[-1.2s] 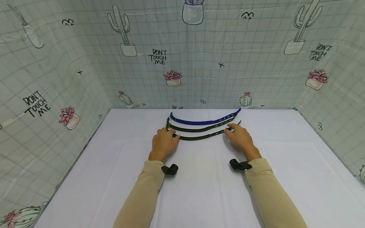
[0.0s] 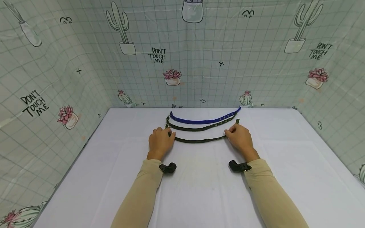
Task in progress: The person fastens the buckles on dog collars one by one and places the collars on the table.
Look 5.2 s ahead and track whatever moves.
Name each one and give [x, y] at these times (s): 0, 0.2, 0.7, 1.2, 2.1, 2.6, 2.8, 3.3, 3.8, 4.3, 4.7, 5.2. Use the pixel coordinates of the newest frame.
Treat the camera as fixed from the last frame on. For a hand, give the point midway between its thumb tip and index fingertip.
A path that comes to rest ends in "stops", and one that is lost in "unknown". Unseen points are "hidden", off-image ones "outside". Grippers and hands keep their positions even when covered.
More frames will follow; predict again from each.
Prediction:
dark green dog collar: [201, 141] [200, 141] [200, 142] [201, 143] [200, 149] [200, 151] [199, 154] [198, 156] [198, 157] [198, 158] [199, 159] [202, 158]
left hand: [175, 133] [175, 133] [174, 133] [172, 130] [169, 122] [171, 120] [173, 121] [173, 119] [176, 118] [177, 119] [179, 117] [184, 114]
right hand: [228, 131] [229, 131] [229, 130] [230, 129] [229, 122] [224, 120] [219, 121] [214, 122] [211, 123] [210, 123] [208, 122] [204, 122]

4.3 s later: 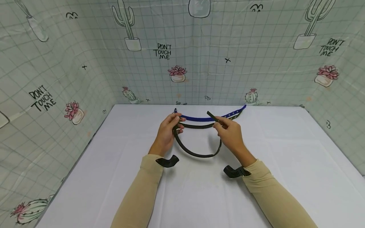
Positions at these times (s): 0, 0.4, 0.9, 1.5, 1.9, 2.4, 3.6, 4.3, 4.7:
left hand: [182, 116] [184, 114] [189, 112] [196, 114] [199, 117] [201, 119] [197, 112] [209, 123] [211, 124]
right hand: [215, 120] [213, 119] [210, 119] [207, 120] [206, 120] [206, 121] [205, 124] [210, 121] [212, 117]

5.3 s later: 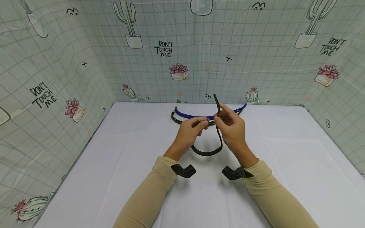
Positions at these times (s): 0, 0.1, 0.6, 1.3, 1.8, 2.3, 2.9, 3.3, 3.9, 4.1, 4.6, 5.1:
dark green dog collar: [206, 154] [206, 154] [206, 150] [204, 148] [204, 147] [203, 147] [205, 152] [207, 150] [209, 149] stops
left hand: [210, 121] [209, 120] [207, 118] [206, 117] [207, 117] [208, 118] [205, 115] [206, 116] [205, 113] [202, 111] [198, 109] [206, 115]
right hand: [218, 111] [219, 110] [219, 113] [219, 116] [219, 118] [215, 117] stops

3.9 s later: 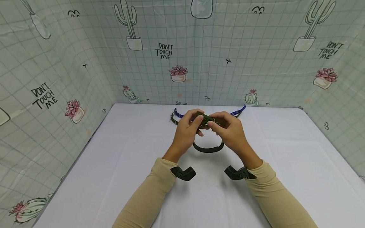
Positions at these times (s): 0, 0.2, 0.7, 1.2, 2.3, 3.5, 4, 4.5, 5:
left hand: [204, 114] [201, 112] [198, 111] [206, 117] [212, 122] [204, 117] [206, 121] [208, 121] [209, 121]
right hand: [211, 120] [211, 121] [211, 121] [213, 120] [214, 118] [214, 122] [215, 119] [217, 117] [217, 115]

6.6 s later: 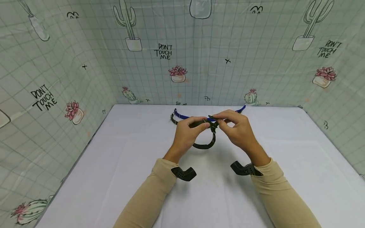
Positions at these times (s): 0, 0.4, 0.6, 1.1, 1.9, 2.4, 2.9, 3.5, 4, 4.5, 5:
dark green dog collar: [204, 147] [197, 148] [202, 147] [203, 148] [207, 149] [204, 148] [201, 141] [183, 146] [177, 147] [172, 149] [172, 152]
left hand: [209, 122] [210, 122] [211, 122] [210, 122] [207, 119] [203, 118] [193, 115] [176, 119] [170, 126] [164, 133] [163, 138]
right hand: [217, 119] [216, 122] [217, 122] [214, 122] [213, 121] [210, 123] [206, 123] [197, 134] [192, 135] [184, 137] [184, 139]

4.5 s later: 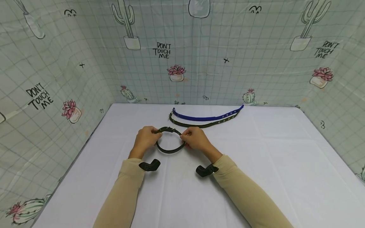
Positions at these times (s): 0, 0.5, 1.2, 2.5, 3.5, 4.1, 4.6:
dark green dog collar: [170, 152] [170, 154] [181, 149] stops
left hand: [162, 133] [161, 137] [166, 127] [184, 124] [184, 127] [183, 123] [182, 115]
right hand: [183, 137] [182, 139] [198, 130] [221, 122] [222, 127] [221, 124] [221, 121]

